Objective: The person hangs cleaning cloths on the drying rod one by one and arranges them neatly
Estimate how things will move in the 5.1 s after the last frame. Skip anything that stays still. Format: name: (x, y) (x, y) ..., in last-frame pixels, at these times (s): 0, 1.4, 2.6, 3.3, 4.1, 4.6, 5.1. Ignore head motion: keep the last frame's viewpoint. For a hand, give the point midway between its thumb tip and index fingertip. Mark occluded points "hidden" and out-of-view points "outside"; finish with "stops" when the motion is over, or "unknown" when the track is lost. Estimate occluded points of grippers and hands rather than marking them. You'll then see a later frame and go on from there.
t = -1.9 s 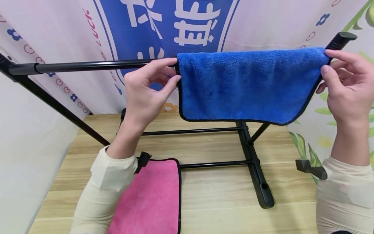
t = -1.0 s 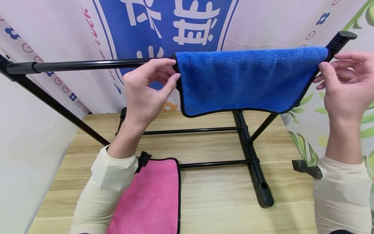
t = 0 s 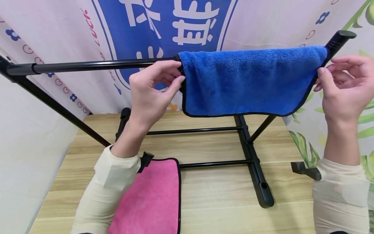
left hand: (176, 71) (161, 106) (153, 138) (145, 160) (146, 174) (147, 179) (144, 179)
right hand: (323, 63) (278, 113) (259, 127) (255, 128) stops

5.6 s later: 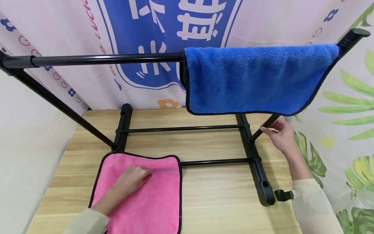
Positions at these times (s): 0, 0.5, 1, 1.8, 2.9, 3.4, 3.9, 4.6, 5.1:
pink cleaning cloth: (138, 196) (139, 196) (140, 196) (144, 193) (151, 185) (156, 178) (157, 169) (163, 163) (163, 160)
left hand: (145, 176) (145, 177) (143, 177) (147, 172) (150, 164) (152, 160) (151, 157) (154, 149) (151, 146)

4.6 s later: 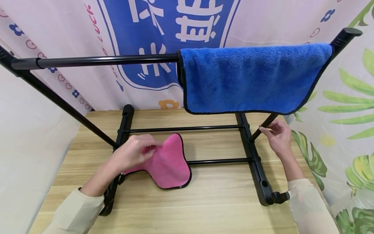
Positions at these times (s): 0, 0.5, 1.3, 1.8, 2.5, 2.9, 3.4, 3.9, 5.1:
pink cleaning cloth: (162, 161) (161, 158) (161, 155) (161, 149) (158, 141) (156, 136) (150, 133) (146, 133) (141, 119)
left hand: (153, 148) (150, 145) (149, 142) (148, 137) (144, 129) (141, 121) (142, 115) (135, 108) (122, 86)

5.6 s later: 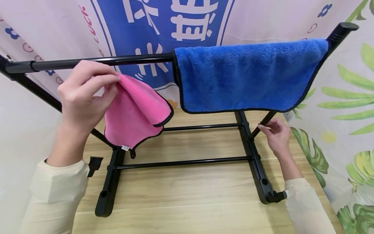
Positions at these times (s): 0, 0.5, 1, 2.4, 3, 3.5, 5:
pink cleaning cloth: (135, 112) (131, 107) (129, 107) (128, 106) (131, 113) (138, 118) (134, 114)
left hand: (110, 76) (105, 69) (106, 67) (104, 64) (114, 76) (125, 86) (111, 72)
right hand: (256, 125) (258, 124) (245, 128) (164, 115) (153, 111) (150, 102) (150, 102)

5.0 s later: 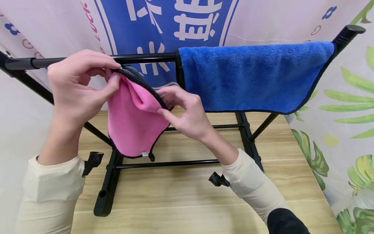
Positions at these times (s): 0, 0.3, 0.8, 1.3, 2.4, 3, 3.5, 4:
pink cleaning cloth: (136, 114) (135, 116) (131, 111) (126, 110) (122, 108) (118, 100) (115, 100) (112, 91)
left hand: (114, 70) (115, 73) (109, 69) (91, 66) (43, 41) (17, 39) (8, 37) (19, 39)
right hand: (152, 102) (156, 100) (153, 107) (166, 98) (172, 101) (167, 82) (161, 64) (156, 42)

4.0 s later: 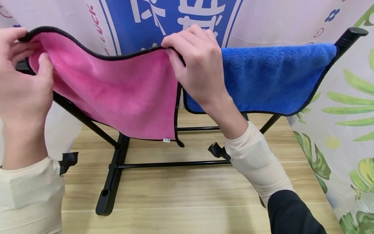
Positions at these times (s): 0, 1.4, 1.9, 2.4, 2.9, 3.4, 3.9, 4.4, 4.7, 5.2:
pink cleaning cloth: (117, 91) (115, 85) (114, 87) (111, 86) (110, 84) (106, 73) (109, 83) stops
left hand: (29, 40) (43, 56) (33, 44) (38, 58) (32, 47) (23, 29) (37, 42) (21, 52) (18, 58) (17, 66)
right hand: (160, 43) (160, 54) (158, 40) (159, 59) (159, 48) (160, 30) (163, 44) (172, 65) (171, 68) (172, 70)

